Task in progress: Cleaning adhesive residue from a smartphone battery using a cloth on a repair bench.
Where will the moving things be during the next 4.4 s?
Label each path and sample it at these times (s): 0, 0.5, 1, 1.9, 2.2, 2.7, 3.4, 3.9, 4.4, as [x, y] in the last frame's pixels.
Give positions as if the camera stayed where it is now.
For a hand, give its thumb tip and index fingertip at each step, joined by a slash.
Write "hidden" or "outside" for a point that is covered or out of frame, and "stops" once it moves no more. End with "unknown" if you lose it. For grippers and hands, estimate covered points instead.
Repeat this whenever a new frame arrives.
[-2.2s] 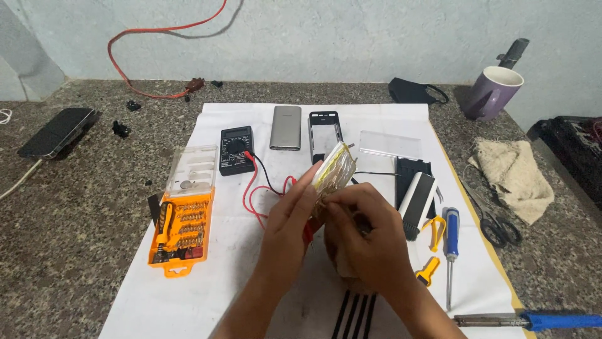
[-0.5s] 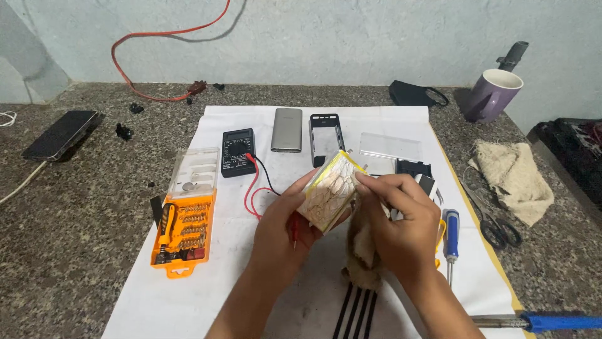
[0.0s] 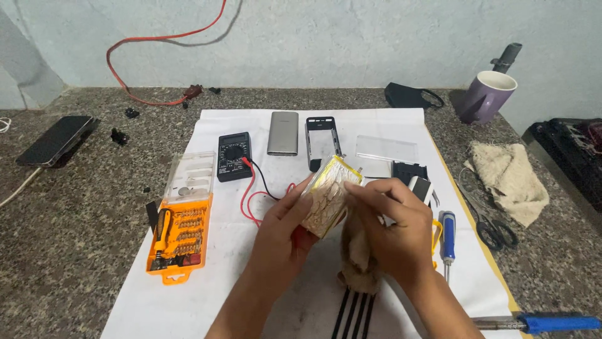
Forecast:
silver pouch battery with yellow edges: [330, 196] [325, 195] [332, 195] [338, 197] [337, 196] [336, 197] [328, 200] [329, 202] [333, 214]
small stained beige rag: [357, 252] [360, 242] [347, 259] [342, 266] [343, 269] [342, 264] [347, 252] [345, 255] [384, 224]
red multimeter probe with lead: [293, 241] hidden hidden hidden hidden hidden [298, 225] [299, 228] [288, 217]
left hand: [309, 197]/[319, 174] [328, 206]/[334, 180] [332, 215]/[336, 183] [321, 226]/[338, 189] [321, 227]/[338, 190] [320, 220]/[336, 189] [324, 214]/[333, 189] [324, 215]/[336, 190] [327, 215]/[325, 190]
right hand: [352, 200]/[349, 188] [362, 198]/[356, 177] [337, 214]/[330, 202] [332, 219]/[319, 212] [331, 220]/[323, 213] [334, 218]/[319, 210] [350, 201]/[337, 192] [342, 208]/[333, 200] [398, 177]/[397, 171]

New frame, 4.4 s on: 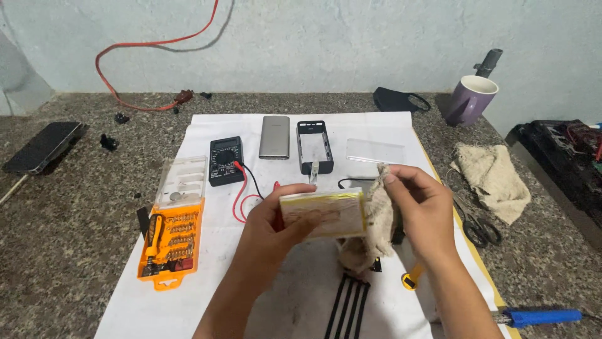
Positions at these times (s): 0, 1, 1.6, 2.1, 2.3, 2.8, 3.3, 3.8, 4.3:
silver pouch battery with yellow edges: [324, 215] [306, 220] [310, 214] [307, 213] [312, 211] [312, 214] [309, 226] [305, 231] [312, 227]
small stained beige rag: [374, 224] [331, 244] [344, 245] [332, 258] [334, 259] [324, 265] [330, 264] [328, 269] [338, 258]
red multimeter probe with lead: [279, 218] [298, 256] [293, 256] hidden hidden hidden hidden hidden hidden
left hand: [317, 216]/[316, 192] [322, 230]/[328, 197] [316, 220]/[327, 212] [319, 230]/[334, 201] [320, 237]/[333, 199] [313, 239]/[332, 200] [307, 246]/[340, 201] [305, 250]/[340, 210] [318, 249]/[343, 210]
right hand: [387, 178]/[385, 172] [330, 205]/[328, 198] [345, 195]/[343, 192] [327, 216]/[316, 209] [328, 213]/[320, 208] [322, 220]/[313, 217] [339, 228]/[316, 210] [317, 226]/[309, 223] [339, 218]/[331, 211]

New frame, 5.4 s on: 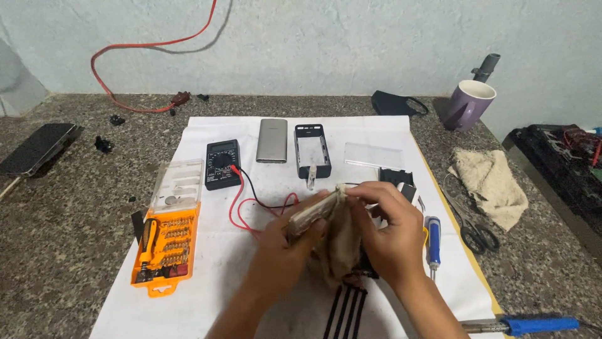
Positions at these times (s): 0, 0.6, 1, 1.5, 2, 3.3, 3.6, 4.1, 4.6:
silver pouch battery with yellow edges: [313, 213] [315, 215] [311, 215] [313, 211] [310, 205] [313, 211] [311, 210] [302, 206] [288, 200]
small stained beige rag: [340, 237] [338, 247] [335, 249] [325, 246] [313, 254] [319, 253] [321, 252] [338, 245] [354, 190]
left hand: [323, 224]/[328, 195] [325, 225]/[330, 196] [323, 225]/[327, 197] [316, 225]/[324, 195] [302, 233]/[318, 193] [313, 228]/[327, 199] [309, 227]/[325, 199] [276, 192]/[304, 193] [251, 190]/[285, 186]
right hand: [351, 200]/[346, 194] [349, 203]/[338, 198] [348, 205]/[336, 200] [338, 212]/[326, 204] [325, 222]/[307, 213] [331, 230]/[318, 212] [340, 222]/[324, 209] [345, 202]/[343, 191] [396, 186]/[391, 180]

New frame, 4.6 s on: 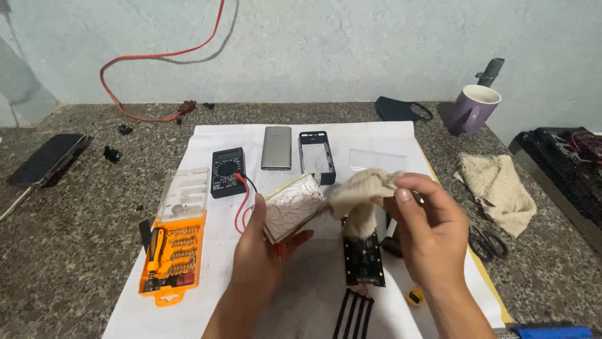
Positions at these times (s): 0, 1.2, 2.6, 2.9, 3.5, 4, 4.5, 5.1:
silver pouch battery with yellow edges: [293, 207] [308, 217] [313, 217] [314, 217] [320, 218] [317, 219] [322, 218] [309, 214]
small stained beige rag: [359, 198] [331, 206] [369, 208] [370, 212] [377, 206] [347, 209] [356, 209] [416, 193]
red multimeter probe with lead: [278, 250] [311, 265] [303, 261] [305, 261] [305, 263] [308, 265] [315, 266] [299, 260]
left hand: [257, 198]/[290, 194] [294, 209]/[317, 199] [313, 214]/[326, 198] [314, 213]/[327, 196] [316, 213]/[330, 199] [309, 213]/[322, 201] [307, 213]/[327, 205] [282, 206]/[307, 197]
right hand: [401, 193]/[396, 187] [352, 233]/[344, 190] [365, 218]/[364, 202] [365, 206]/[358, 195] [364, 193]/[365, 197] [341, 209]/[337, 182] [353, 214]/[349, 181] [406, 190]/[402, 184]

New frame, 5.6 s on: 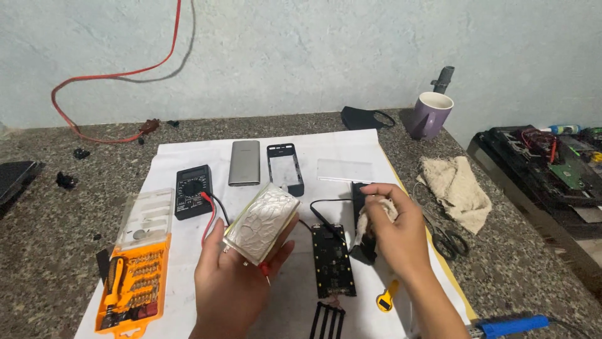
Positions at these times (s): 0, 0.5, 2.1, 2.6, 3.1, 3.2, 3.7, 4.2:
silver pouch battery with yellow edges: [262, 223] [261, 222] [247, 219] [246, 220] [270, 225] [272, 224] [271, 223] [280, 225]
small stained beige rag: [376, 213] [483, 222] hidden hidden hidden hidden hidden hidden
larger cream cloth: [455, 190] [455, 190] hidden hidden hidden [504, 284] [288, 236] [286, 224]
red multimeter probe with lead: [264, 269] [262, 270] [250, 267] [249, 267] [279, 271] [279, 270] [283, 271] hidden
left hand: [221, 220]/[273, 205] [216, 219]/[264, 201] [206, 216]/[244, 197] [209, 216]/[248, 198] [239, 228]/[270, 208] [244, 229]/[276, 205] [260, 232]/[269, 211] [273, 236]/[281, 219]
right hand: [370, 198]/[362, 192] [480, 217]/[502, 217] unknown

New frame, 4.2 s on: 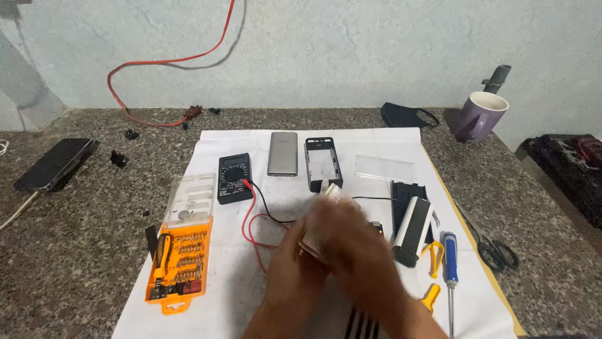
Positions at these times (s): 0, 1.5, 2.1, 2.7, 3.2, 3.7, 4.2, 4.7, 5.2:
silver pouch battery with yellow edges: [322, 218] [324, 218] [354, 246] [339, 242] [328, 253] [328, 248] [341, 260] [322, 262] [333, 247]
larger cream cloth: [327, 218] [383, 204] [404, 194] [367, 200] [344, 221] [348, 219] [363, 212] [345, 248] [400, 210]
red multimeter probe with lead: hidden [315, 268] [312, 272] [308, 276] [310, 278] [311, 280] [313, 282] [309, 276] [306, 269]
left hand: [317, 229]/[321, 213] [328, 229]/[327, 210] [344, 243]/[355, 231] [338, 237]/[351, 230] [327, 230]/[335, 224] [333, 229]/[341, 232] [344, 243]/[352, 247] [336, 237]/[339, 240] [336, 235]/[345, 237]
right hand: [336, 239]/[321, 212] [390, 205]/[381, 190] [408, 189]/[402, 171] [367, 203]/[353, 189] [352, 217]/[334, 208] [384, 214]/[343, 204] [367, 201]/[348, 214] [339, 240]/[328, 238] [399, 196]/[387, 190]

